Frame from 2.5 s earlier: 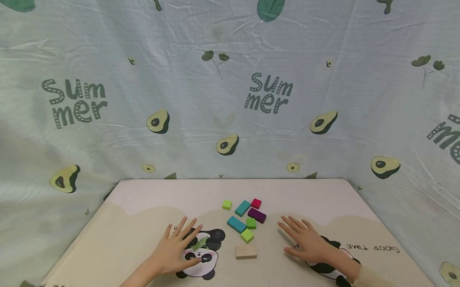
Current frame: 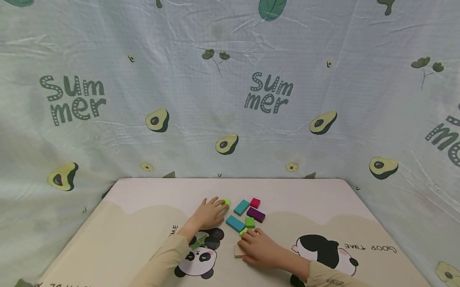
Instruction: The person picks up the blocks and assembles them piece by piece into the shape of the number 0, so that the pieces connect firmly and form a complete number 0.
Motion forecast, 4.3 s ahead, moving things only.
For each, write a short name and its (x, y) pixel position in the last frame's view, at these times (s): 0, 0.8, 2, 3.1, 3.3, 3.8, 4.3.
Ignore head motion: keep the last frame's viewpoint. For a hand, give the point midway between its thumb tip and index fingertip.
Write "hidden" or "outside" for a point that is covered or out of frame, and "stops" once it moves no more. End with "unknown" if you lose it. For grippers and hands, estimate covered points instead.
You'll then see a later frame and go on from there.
plain wooden rectangular block: (240, 251) (247, 252) (268, 258) (270, 257) stops
right hand: (237, 252) (244, 252) (261, 259) (265, 256) (266, 258) (272, 260) (274, 260)

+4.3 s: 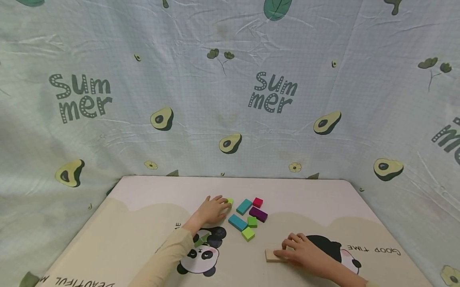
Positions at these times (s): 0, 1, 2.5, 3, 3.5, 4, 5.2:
lime green square block: (230, 203) (230, 205) (226, 209) (228, 219) (244, 234) (256, 242) (258, 248)
left hand: (225, 210) (228, 206) (224, 209) (227, 220) (241, 234) (252, 243) (255, 250)

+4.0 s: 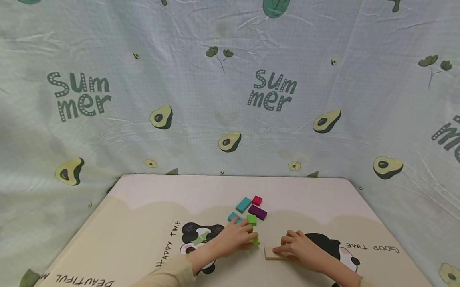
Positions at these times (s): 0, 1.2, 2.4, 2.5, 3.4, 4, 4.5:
left hand: (251, 241) (254, 248) (249, 257) (249, 257) (251, 259) stops

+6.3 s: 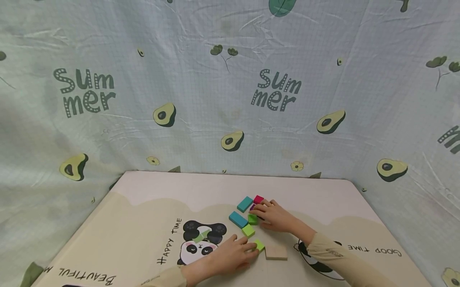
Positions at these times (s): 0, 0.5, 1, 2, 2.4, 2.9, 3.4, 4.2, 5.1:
darker green block: (253, 219) (253, 221) (255, 222) (270, 229) (281, 232) (292, 238) (294, 244) (293, 246) (293, 248)
right hand: (252, 219) (250, 223) (251, 224) (265, 231) (276, 233) (287, 239) (290, 245) (289, 247) (289, 250)

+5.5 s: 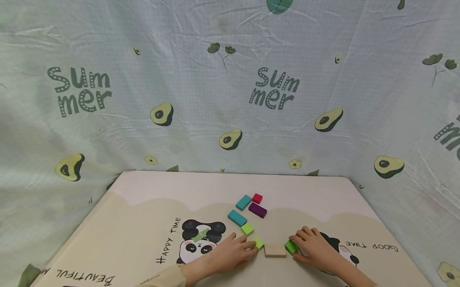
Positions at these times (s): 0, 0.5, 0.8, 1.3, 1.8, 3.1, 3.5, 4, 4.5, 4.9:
left hand: (252, 257) (252, 257) (252, 256) (252, 257) (252, 256) (241, 239) (234, 224) (236, 217) (238, 218) (241, 217)

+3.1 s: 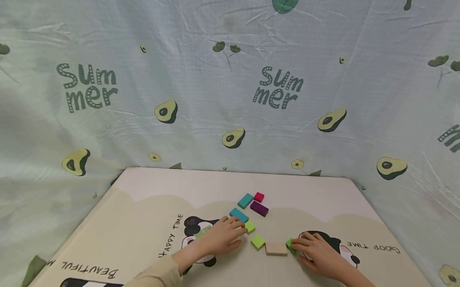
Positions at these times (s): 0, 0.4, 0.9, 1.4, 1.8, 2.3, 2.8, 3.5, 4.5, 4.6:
teal rectangular block: (239, 215) (239, 215) (239, 215) (243, 217) (242, 216) (240, 218) (237, 217) (250, 216) (258, 225) (258, 225)
left hand: (242, 236) (235, 221) (238, 215) (240, 216) (243, 215) (239, 216) (238, 216) (251, 217) (260, 224) (259, 224)

